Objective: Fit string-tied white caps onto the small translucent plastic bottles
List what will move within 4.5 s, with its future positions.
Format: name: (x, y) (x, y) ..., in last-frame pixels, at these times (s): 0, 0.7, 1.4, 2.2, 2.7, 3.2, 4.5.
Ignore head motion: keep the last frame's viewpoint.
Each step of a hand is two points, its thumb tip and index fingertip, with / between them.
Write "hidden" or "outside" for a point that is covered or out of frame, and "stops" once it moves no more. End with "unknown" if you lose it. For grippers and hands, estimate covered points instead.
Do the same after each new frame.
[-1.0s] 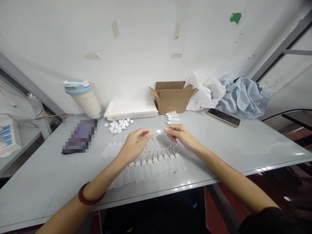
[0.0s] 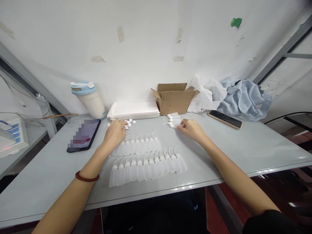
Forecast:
small translucent plastic bottle: (157, 144) (157, 144) (160, 141) (163, 133) (160, 135) (160, 138) (163, 142)
white cap with string: hidden hidden (129, 127) (147, 131) (152, 131) (155, 136) (158, 141)
left hand: (124, 127)/(128, 125) (126, 129)/(128, 129) (132, 127)/(130, 128) (151, 132)/(148, 134) (154, 131)/(154, 130) (157, 136)/(157, 137) (159, 140)/(156, 149)
right hand: (178, 126)/(181, 125) (163, 141)/(157, 140) (159, 143)/(156, 143) (161, 136)/(164, 137) (161, 138)/(159, 132) (161, 139)/(159, 135) (162, 140)/(163, 137)

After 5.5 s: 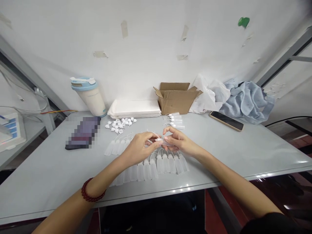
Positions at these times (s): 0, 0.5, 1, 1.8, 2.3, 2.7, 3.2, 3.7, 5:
small translucent plastic bottle: (165, 140) (163, 136) (164, 136) (163, 139) (164, 137) (166, 142) (166, 142) (164, 138) (178, 121)
white cap with string: (160, 140) (157, 136) (159, 136) (158, 139) (158, 138) (161, 142) (160, 142) (159, 139) (172, 120)
left hand: (162, 142)/(163, 143) (158, 136)/(156, 140) (160, 137)/(159, 143) (160, 141)/(161, 143) (160, 137)/(155, 149) (163, 143)/(158, 153) (162, 145)/(160, 150) (162, 138)/(159, 152) (137, 125)/(140, 123)
right hand: (164, 137)/(165, 136) (163, 137)/(161, 136) (166, 134)/(165, 138) (165, 134)/(172, 144) (163, 137)/(161, 138) (167, 134)/(168, 146) (164, 134)/(167, 144) (164, 139)/(160, 139) (174, 121)/(172, 121)

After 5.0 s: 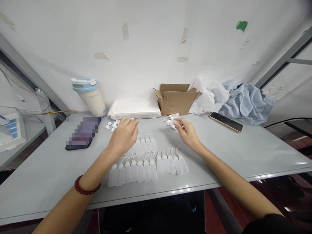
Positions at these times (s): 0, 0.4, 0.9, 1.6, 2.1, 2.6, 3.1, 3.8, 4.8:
small translucent plastic bottle: (153, 144) (153, 144) (153, 144) (153, 144) (154, 144) (157, 141) (163, 132) (161, 133) (159, 138)
white cap with string: hidden hidden hidden hidden hidden (126, 125) (140, 126) (154, 134) (151, 133)
left hand: (137, 126)/(140, 124) (123, 123)/(125, 118) (117, 127)/(121, 123) (118, 133)/(125, 131) (123, 131)/(126, 134) (127, 126)/(129, 127) (143, 126)/(142, 128) (158, 136)/(158, 135) (155, 135)/(154, 133)
right hand: (174, 122)/(172, 122) (178, 121)/(176, 119) (172, 126)/(170, 123) (158, 146)/(152, 146) (156, 147)/(152, 149) (157, 144)/(154, 145) (160, 137)/(162, 138) (161, 137)/(164, 136) (161, 139)/(161, 136)

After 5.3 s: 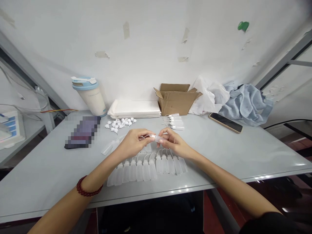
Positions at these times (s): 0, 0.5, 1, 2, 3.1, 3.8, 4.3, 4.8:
small translucent plastic bottle: (160, 140) (159, 139) (159, 139) (160, 136) (160, 136) (161, 137) (162, 138) (167, 131)
white cap with string: (154, 136) (154, 136) (154, 136) (153, 135) (155, 137) (156, 137) (157, 139) (162, 131)
left hand: (155, 137)/(157, 138) (156, 136)/(155, 140) (156, 139)/(158, 137) (156, 135)/(152, 143) (157, 136)/(154, 146) (158, 138)/(154, 145) (159, 140)/(152, 150) (155, 138)/(154, 138)
right hand: (159, 140)/(160, 137) (160, 138)/(162, 137) (161, 137)/(162, 137) (160, 139)/(160, 135) (163, 135)/(159, 136) (164, 132)/(163, 138) (164, 133)/(166, 140) (170, 124)/(170, 130)

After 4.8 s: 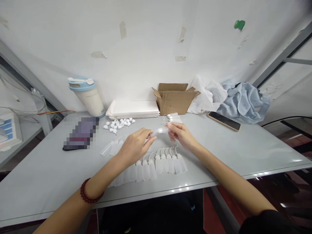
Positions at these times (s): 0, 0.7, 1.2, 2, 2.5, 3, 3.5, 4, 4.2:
small translucent plastic bottle: (165, 130) (175, 119) (175, 121) (176, 122) (176, 122) hidden hidden hidden hidden
small translucent plastic bottle: hidden (147, 145) (147, 145) (147, 145) (152, 142) (159, 134) (157, 140) stops
white cap with string: (160, 131) (170, 119) (170, 120) (170, 121) (170, 121) hidden hidden hidden hidden
white cap with string: hidden hidden hidden hidden (125, 126) (144, 131) (151, 133) (152, 135) (151, 136)
left hand: (154, 137)/(152, 137) (118, 119)/(120, 121) (110, 129)/(115, 127) (116, 134)/(122, 132) (125, 129)/(128, 126) (145, 130)/(145, 130) (152, 132)/(152, 131) (155, 135)/(153, 136) (154, 137)/(153, 138)
right hand: (169, 123)/(169, 129) (179, 118)/(178, 118) (177, 118)/(176, 120) (154, 144)/(146, 144) (156, 142)/(147, 143) (156, 137)/(157, 136) (159, 142)/(161, 143) (159, 140)/(162, 141) (158, 140)/(162, 140)

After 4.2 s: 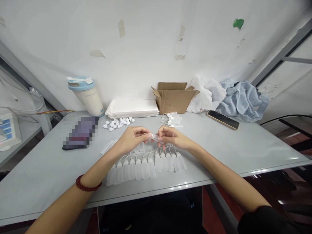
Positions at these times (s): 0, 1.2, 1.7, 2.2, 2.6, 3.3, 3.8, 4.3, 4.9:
small translucent plastic bottle: (157, 138) (159, 133) (158, 133) (157, 135) (159, 134) (160, 133) (161, 135) (160, 134) (178, 114)
white cap with string: (151, 135) (151, 133) (152, 135) (152, 136) (153, 135) (154, 134) (156, 137) (155, 136) (173, 114)
left hand: (153, 135)/(153, 137) (154, 135)/(153, 137) (154, 133)/(153, 141) (156, 136)/(152, 145) (155, 136)/(151, 146) (157, 136)/(156, 143) (155, 139)/(152, 147) (154, 139)/(151, 142) (134, 123)/(135, 124)
right hand: (158, 139)/(162, 138) (157, 136)/(157, 133) (158, 134)/(157, 134) (159, 133)/(157, 134) (160, 131)/(158, 134) (161, 131)/(158, 131) (160, 135)/(158, 134) (159, 132)/(158, 134) (180, 115)/(178, 112)

